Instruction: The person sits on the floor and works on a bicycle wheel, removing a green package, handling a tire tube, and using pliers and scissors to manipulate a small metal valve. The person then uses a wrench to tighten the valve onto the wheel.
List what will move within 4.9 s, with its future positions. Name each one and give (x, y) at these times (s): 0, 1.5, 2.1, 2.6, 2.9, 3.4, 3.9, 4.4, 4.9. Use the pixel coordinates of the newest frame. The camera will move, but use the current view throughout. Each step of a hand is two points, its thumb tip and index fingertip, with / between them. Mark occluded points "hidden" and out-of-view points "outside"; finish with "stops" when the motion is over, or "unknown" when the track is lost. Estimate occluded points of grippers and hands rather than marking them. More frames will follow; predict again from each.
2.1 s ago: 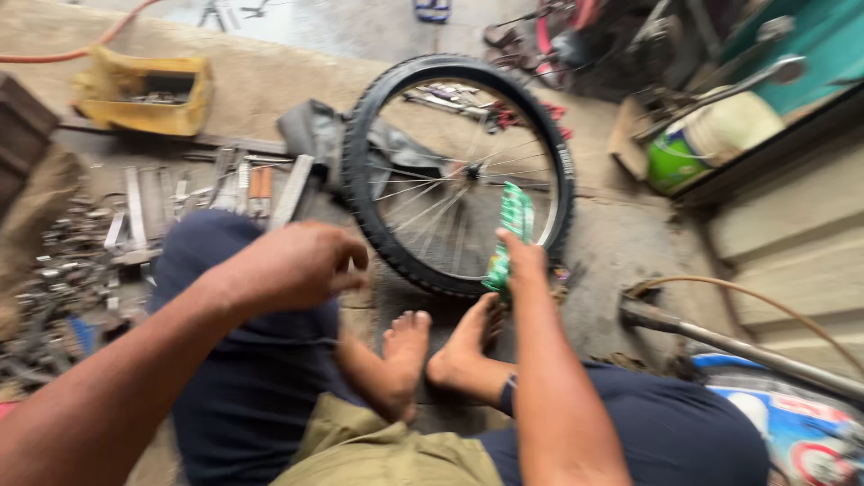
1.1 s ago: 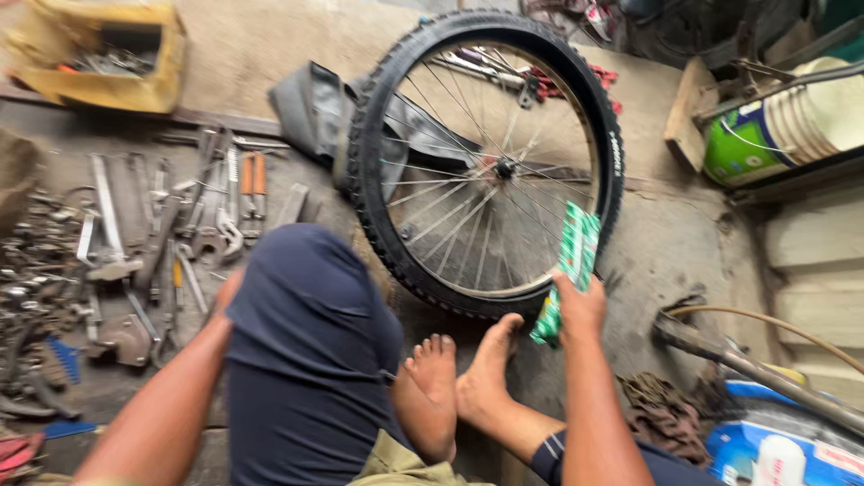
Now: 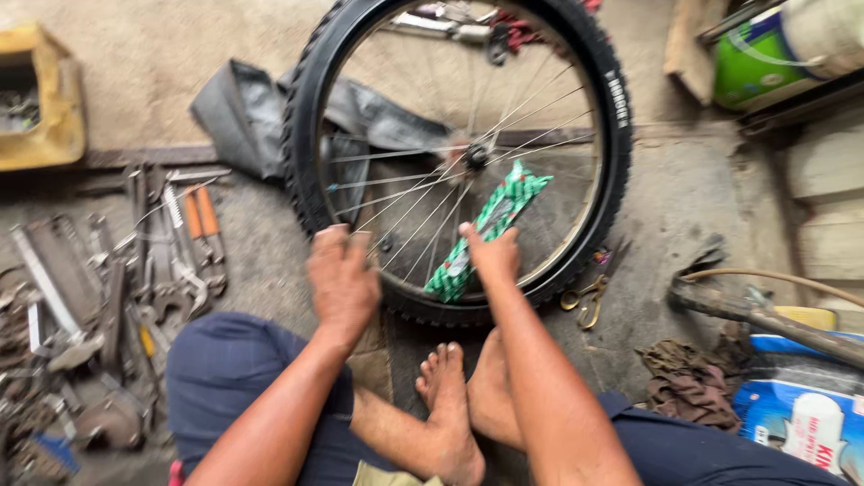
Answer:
green plastic package: (487, 229) (508, 227) (457, 249) (456, 256) (440, 245) (390, 268) (422, 270) (429, 290) (426, 289)
bicycle wheel with black tire: (470, 155) (460, 161) (470, 173) stops
left hand: (375, 271)/(365, 235) (418, 339)/(425, 304) (423, 285)/(412, 258) (433, 294)/(434, 267) (404, 261)/(414, 264) (400, 289)/(396, 256) (410, 283)/(412, 271) (426, 295)/(424, 277) (421, 276)/(414, 276)
right hand: (463, 230)/(510, 235) (501, 233)/(517, 224) (447, 267)/(454, 246) (478, 252)/(480, 258) (433, 295)/(420, 273) (414, 273)/(414, 267) (435, 267)/(438, 263) (449, 272)/(448, 268) (439, 281)/(435, 270)

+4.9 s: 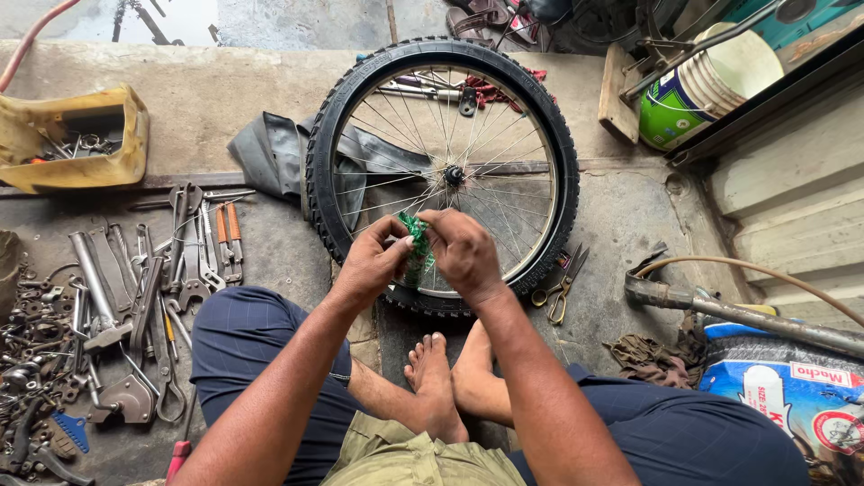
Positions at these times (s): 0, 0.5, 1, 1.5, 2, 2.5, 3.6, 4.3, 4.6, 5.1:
green plastic package: (417, 243) (420, 245) (444, 236) (383, 277) (390, 289) (416, 287) (483, 346) (566, 292) (807, 182) (682, 226)
folded black inner tube with yellow lettering: hidden hidden hidden hidden (398, 276) (444, 266) (451, 294) (381, 306) (409, 307) (420, 292)
left hand: (413, 241)/(409, 243) (410, 253)/(410, 251) (413, 248)/(383, 204) (364, 231)/(376, 235) (333, 234)/(373, 235) (405, 258)/(425, 261) (458, 257)/(483, 279) (391, 274)/(415, 273) (419, 277)/(423, 270) (430, 283)/(428, 243)
right hand: (425, 226)/(422, 218) (440, 210)/(439, 229) (463, 199)/(454, 204) (424, 234)/(415, 235) (510, 248)/(516, 213) (425, 270)/(440, 227) (495, 219)/(492, 209) (616, 262)/(604, 261) (666, 215)/(683, 185) (443, 243)/(446, 237)

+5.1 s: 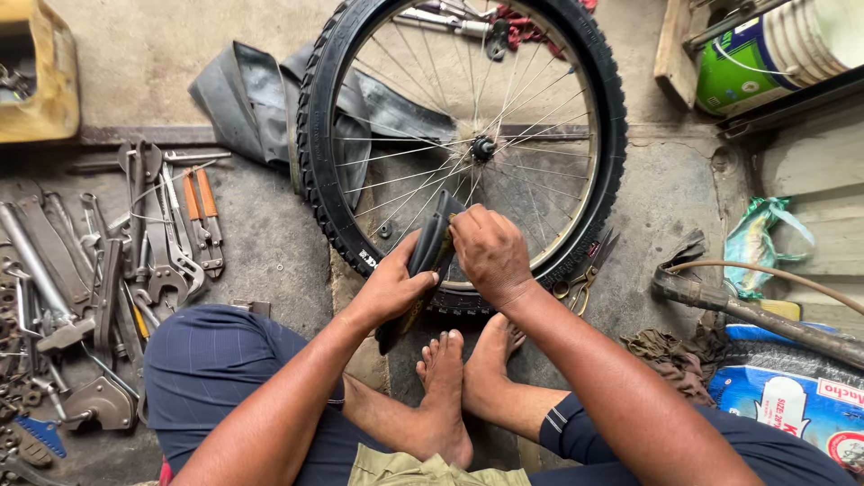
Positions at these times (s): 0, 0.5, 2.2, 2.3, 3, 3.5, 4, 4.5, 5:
folded black inner tube with yellow lettering: (419, 267) (408, 247) (370, 228) stops
yellow cut-open plastic jerrycan of parts: (30, 70) (30, 70) (30, 70) (30, 70) (27, 198) (92, 189) (87, 203) (182, 246) (239, 245)
left hand: (435, 276)/(434, 224) (411, 236)/(406, 216) (59, 122)/(10, 107) (23, 128)/outside (178, 177)/(184, 182) (125, 215)/(129, 211) (180, 261)/(169, 269) (267, 180)/(264, 203) (324, 231)/(315, 236)
right hand: (454, 231)/(458, 224) (521, 178)/(530, 180) (442, 216)/(450, 206) (441, 218)/(449, 209) (383, 224)/(391, 216) (397, 224)/(405, 217) (397, 238)/(404, 231) (402, 246)/(409, 237) (383, 239)/(391, 234)

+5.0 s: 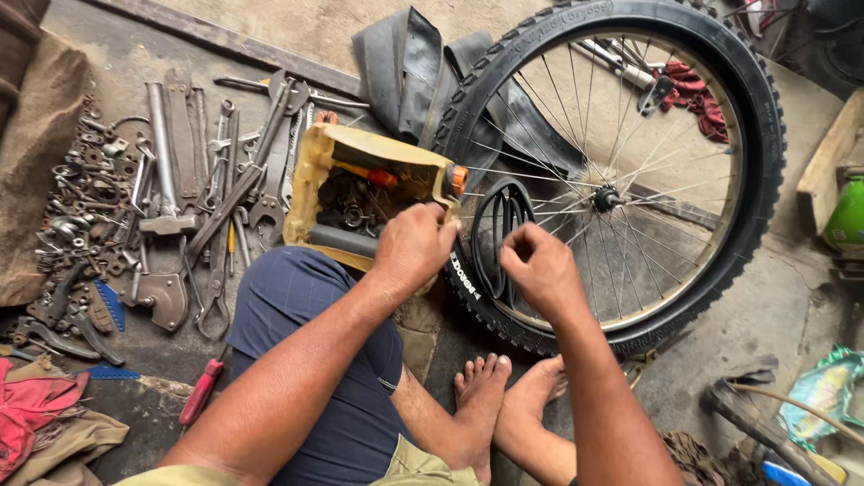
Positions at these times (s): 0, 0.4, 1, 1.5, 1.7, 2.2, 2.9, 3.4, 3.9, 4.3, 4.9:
yellow cut-open plastic jerrycan of parts: (374, 198) (369, 199) (369, 199) (369, 199) (369, 199) (369, 199) (356, 194) (336, 191) stops
small metal valve: hidden (480, 244) (491, 243) (492, 233) (472, 238) hidden hidden (453, 207) (480, 237) hidden hidden
left hand: (455, 220)/(441, 219) (478, 242)/(477, 243) (485, 253)/(485, 245) (471, 238)/(469, 237) (471, 236)/(468, 240) (448, 232)/(414, 194) (422, 222)/(437, 212) (444, 219)/(459, 197) (475, 239)/(475, 240) (435, 220)/(405, 193) (421, 229)/(433, 209)
right hand: (503, 251)/(509, 248) (490, 249)/(493, 246) (497, 240)/(496, 220) (500, 238)/(495, 232) (507, 244)/(496, 235) (452, 190)/(459, 159) (488, 154)/(475, 158) (449, 229)/(453, 205) (507, 233)/(497, 222) (459, 182)/(470, 156) (434, 160)/(455, 150)

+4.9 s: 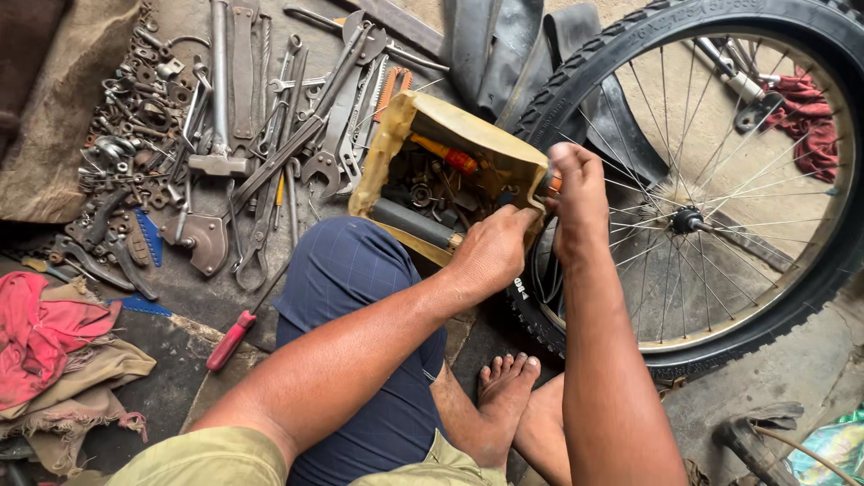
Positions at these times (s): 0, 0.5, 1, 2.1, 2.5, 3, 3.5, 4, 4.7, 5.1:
yellow cut-open plastic jerrycan of parts: (448, 180) (471, 188) (484, 183) (496, 187) (497, 187) (508, 184) (505, 187) (506, 186) (506, 185) (506, 179)
grey cylindrical roller: (413, 224) (413, 224) (413, 224) (413, 224) (413, 224) (413, 224) (413, 224) (413, 224) (482, 163) (504, 161)
left hand: (517, 235)/(535, 216) (409, 141)/(392, 125) (418, 117)/(413, 116) (428, 125)/(422, 124) (430, 125)/(424, 124) (435, 125)/(427, 124) (436, 128)/(428, 126) (438, 127)/(428, 125) (438, 126)/(431, 124) (442, 137)/(440, 126)
right hand: (549, 162)/(568, 152) (554, 175)/(557, 149) (480, 185)/(483, 154) (446, 206)/(430, 190) (535, 185)/(535, 183) (465, 196)/(458, 178) (437, 217)/(443, 180) (489, 169)/(510, 168) (487, 203)/(503, 184) (525, 196)/(530, 172)

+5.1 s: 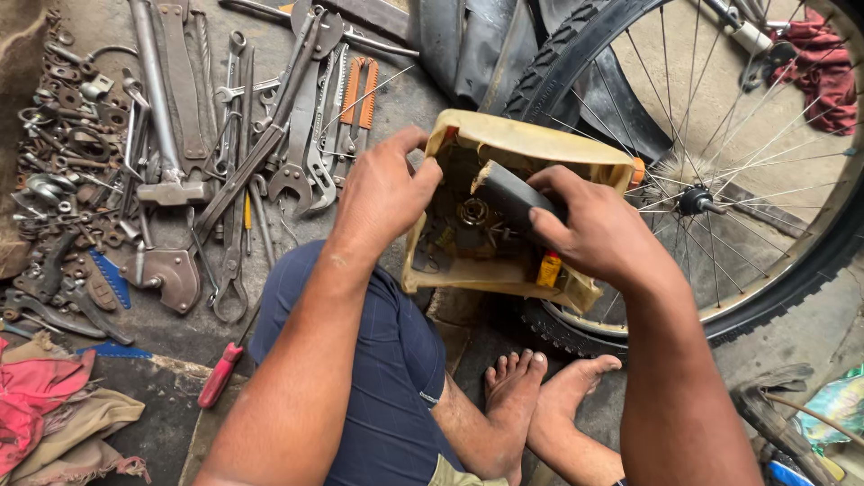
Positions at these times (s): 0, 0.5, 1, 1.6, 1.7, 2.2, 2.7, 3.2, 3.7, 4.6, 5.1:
grey cylindrical roller: (516, 198) (474, 257) (467, 281) stops
right hand: (534, 216)/(536, 183) (489, 270)/(487, 238) (539, 229)/(557, 188) (509, 232)/(527, 216) (514, 227)/(536, 215) (486, 241)/(488, 218) (497, 224)/(497, 212) (499, 215)/(494, 205) (580, 215)/(571, 206) (544, 190)/(551, 191) (531, 216)/(542, 206)

